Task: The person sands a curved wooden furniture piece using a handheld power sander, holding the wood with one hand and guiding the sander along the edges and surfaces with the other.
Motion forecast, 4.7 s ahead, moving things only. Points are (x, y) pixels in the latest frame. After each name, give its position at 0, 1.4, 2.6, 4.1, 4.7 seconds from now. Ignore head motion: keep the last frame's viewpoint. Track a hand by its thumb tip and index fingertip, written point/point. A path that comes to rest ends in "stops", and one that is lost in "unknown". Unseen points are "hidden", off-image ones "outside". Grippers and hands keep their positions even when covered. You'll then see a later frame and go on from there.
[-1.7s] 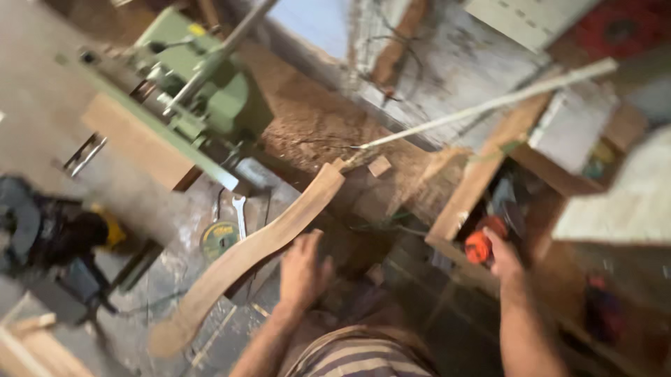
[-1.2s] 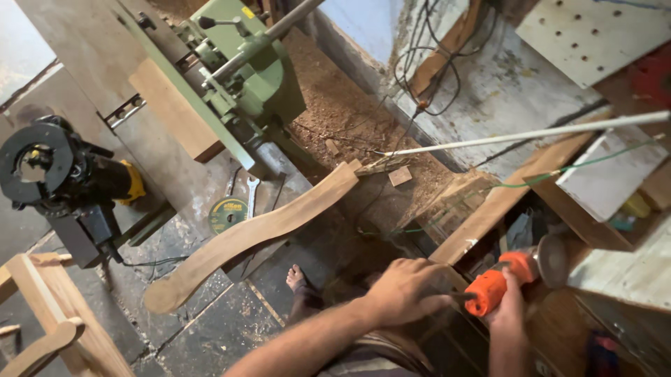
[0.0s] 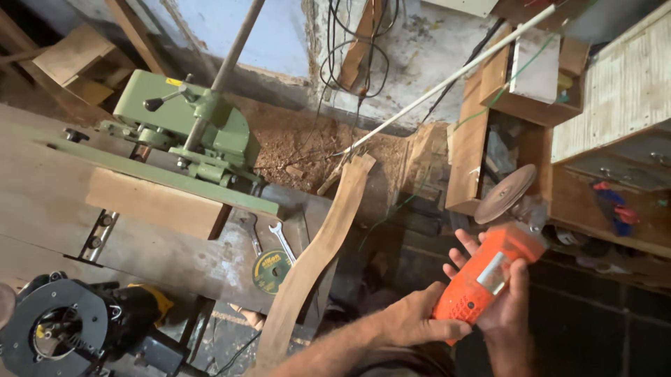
orange handheld disc sander: (491, 267) (416, 221) (409, 213) (409, 214) (398, 219)
curved wooden furniture piece: (300, 278) (337, 210) (346, 213) (341, 208) (343, 205)
left hand: (464, 331)/(447, 307) (353, 220)/(324, 183) (359, 214)/(332, 184) (343, 203)/(329, 182) (344, 200)/(329, 180)
right hand: (527, 266)/(482, 237) (419, 207)/(401, 214) (411, 197)/(394, 208) (410, 198)/(393, 209) (400, 203)/(384, 212)

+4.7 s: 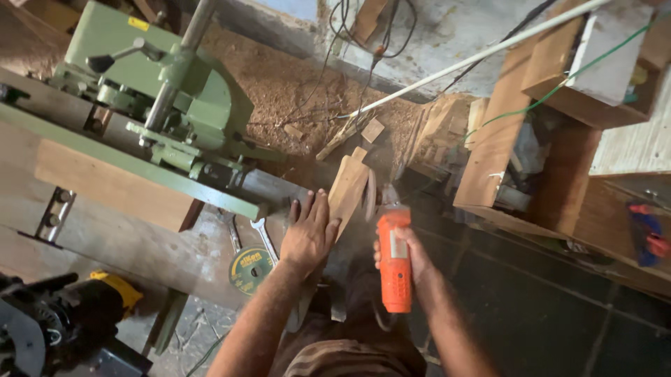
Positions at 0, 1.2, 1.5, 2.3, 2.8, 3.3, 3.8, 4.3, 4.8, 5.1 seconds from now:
orange handheld disc sander: (394, 245) (387, 253) (396, 244) (386, 238) (391, 223) (390, 239) (396, 230) (388, 228) (377, 242) (375, 238)
curved wooden furniture piece: (335, 218) (337, 214) (334, 215) (329, 204) (321, 205) stops
left hand: (337, 221)/(322, 193) (336, 221)/(326, 195) (332, 222)/(318, 192) (326, 210)/(313, 182) (319, 211)/(308, 183) stops
right hand: (400, 230)/(380, 231) (392, 237)/(372, 239) (401, 227)/(382, 229) (390, 223)/(372, 224) (396, 207)/(376, 212) (394, 223)/(374, 225) (399, 214)/(379, 219) (394, 213)/(376, 217) (383, 227)/(363, 227) (381, 224)/(362, 224)

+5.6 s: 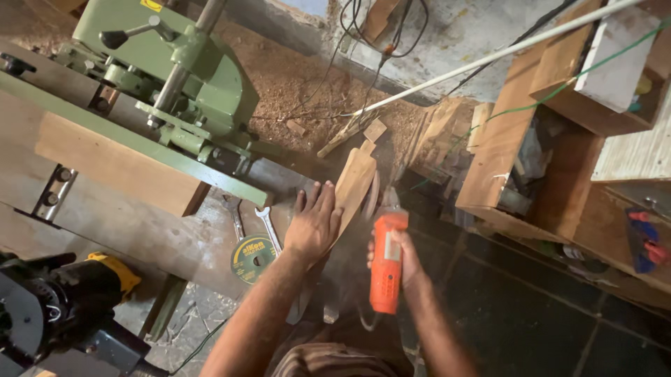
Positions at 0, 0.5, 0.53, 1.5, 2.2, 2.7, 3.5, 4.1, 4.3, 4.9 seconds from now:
orange handheld disc sander: (388, 248) (392, 235) (392, 234) (394, 207) (378, 226) (378, 212) (379, 216) (366, 268) (378, 255) (385, 239)
curved wooden furniture piece: (344, 212) (339, 226) (340, 228) (336, 226) (332, 216) (331, 215) (330, 223) (334, 227) stops
left hand: (338, 212)/(330, 186) (337, 216)/(325, 188) (336, 217)/(325, 189) (336, 212)/(323, 185) (329, 208)/(319, 184) (329, 207)/(317, 181) (328, 207)/(317, 181) (335, 209)/(325, 182) stops
right hand: (396, 233)/(374, 233) (398, 217)/(379, 222) (397, 215)/(379, 220) (395, 191)/(380, 199) (381, 209)/(365, 215) (380, 196)/(365, 204) (382, 203)/(366, 208) (375, 252)/(357, 247) (384, 241)/(367, 238) (392, 223)/(372, 222)

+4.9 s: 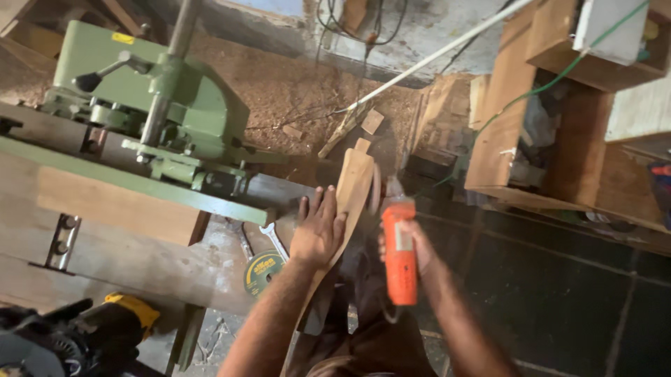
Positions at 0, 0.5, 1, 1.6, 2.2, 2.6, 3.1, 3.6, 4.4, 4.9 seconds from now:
orange handheld disc sander: (399, 241) (395, 268) (411, 213) (384, 246) (400, 218) (408, 204) (408, 262) (423, 295) (465, 319) (474, 325)
curved wooden furniture piece: (346, 232) (350, 238) (358, 234) (353, 233) (355, 233) (354, 231) (354, 239) (348, 239) (322, 272) (327, 283)
left hand: (343, 217)/(331, 190) (348, 218)/(342, 199) (351, 215)/(348, 203) (346, 211)/(338, 189) (347, 210)/(345, 195) (349, 211)/(347, 198) (351, 209)/(341, 184) (355, 254)/(333, 222) (302, 350)/(297, 317) (306, 362)/(305, 330)
right hand: (405, 224)/(384, 224) (401, 250)/(379, 252) (412, 198)/(396, 203) (389, 232)/(376, 231) (401, 202)/(387, 207) (407, 191)/(392, 201) (412, 245)/(400, 240) (431, 280)/(410, 283) (471, 305)/(451, 297) (478, 310)/(460, 304)

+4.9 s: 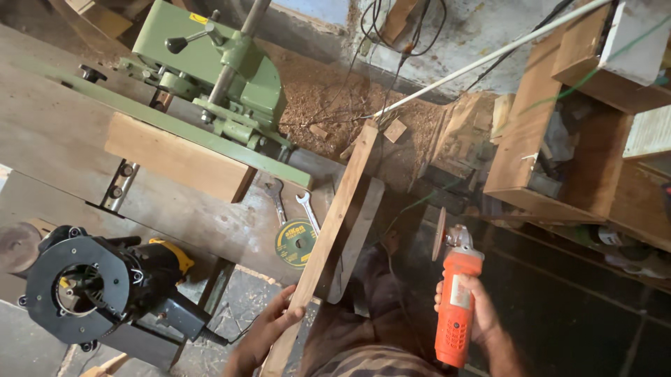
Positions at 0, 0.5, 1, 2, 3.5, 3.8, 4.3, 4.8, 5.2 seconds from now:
orange handheld disc sander: (458, 292) (459, 288) (454, 231) (416, 231) (440, 167) (438, 184) (437, 170) (429, 218) (444, 176)
curved wooden furniture piece: (325, 243) (325, 244) (334, 222) (363, 260) (371, 254) (371, 254) (371, 256) (371, 257) (370, 250)
left hand: (301, 311)/(300, 288) (299, 324)/(292, 290) (306, 332)/(305, 292) (344, 349)/(328, 331) (349, 346)/(333, 332) stops
right hand: (463, 277)/(446, 275) (463, 274)/(447, 272) (449, 226)/(442, 223) (428, 250)/(416, 215) (438, 185)/(436, 158) (436, 204)/(434, 175) (435, 188)/(431, 163) (436, 235)/(426, 204) (442, 196)/(440, 174)

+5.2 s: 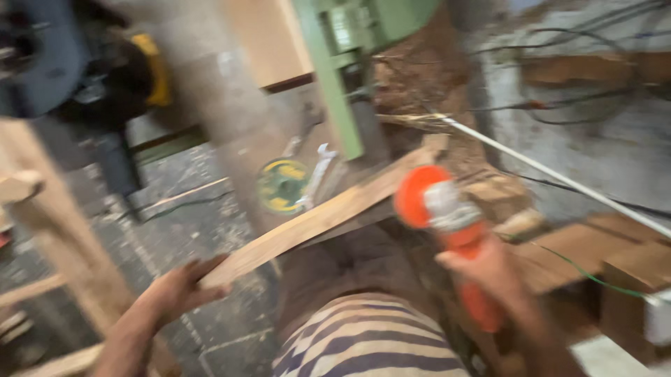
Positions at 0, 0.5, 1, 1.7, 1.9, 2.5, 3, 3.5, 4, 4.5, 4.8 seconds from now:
orange handheld disc sander: (461, 239) (485, 249) (369, 252) (322, 264) (325, 262) (340, 247) (371, 240) (427, 230) (477, 251) (479, 258) (475, 274)
curved wooden furniture piece: (323, 218) (305, 218) (282, 223) (272, 222) (269, 228) (273, 226) (276, 226) (287, 219) (289, 210) (303, 199) (296, 196)
left hand: (227, 291)/(225, 254) (187, 285)/(187, 261) (160, 286)/(172, 261) (175, 281)/(175, 255) (175, 281)/(174, 256) (173, 283)/(173, 257) (171, 285)/(170, 259) (165, 279)/(176, 263) (156, 270)/(158, 249) (157, 257)/(158, 241) (153, 257)/(150, 243)
right hand: (441, 255)/(457, 230) (467, 262)/(488, 235) (359, 280)/(378, 236) (319, 292)/(321, 243) (326, 289)/(328, 240) (336, 275)/(342, 228) (366, 265)/(376, 219) (415, 259)/(434, 214) (454, 272)/(484, 237) (462, 280)/(474, 249) (467, 278)/(466, 261)

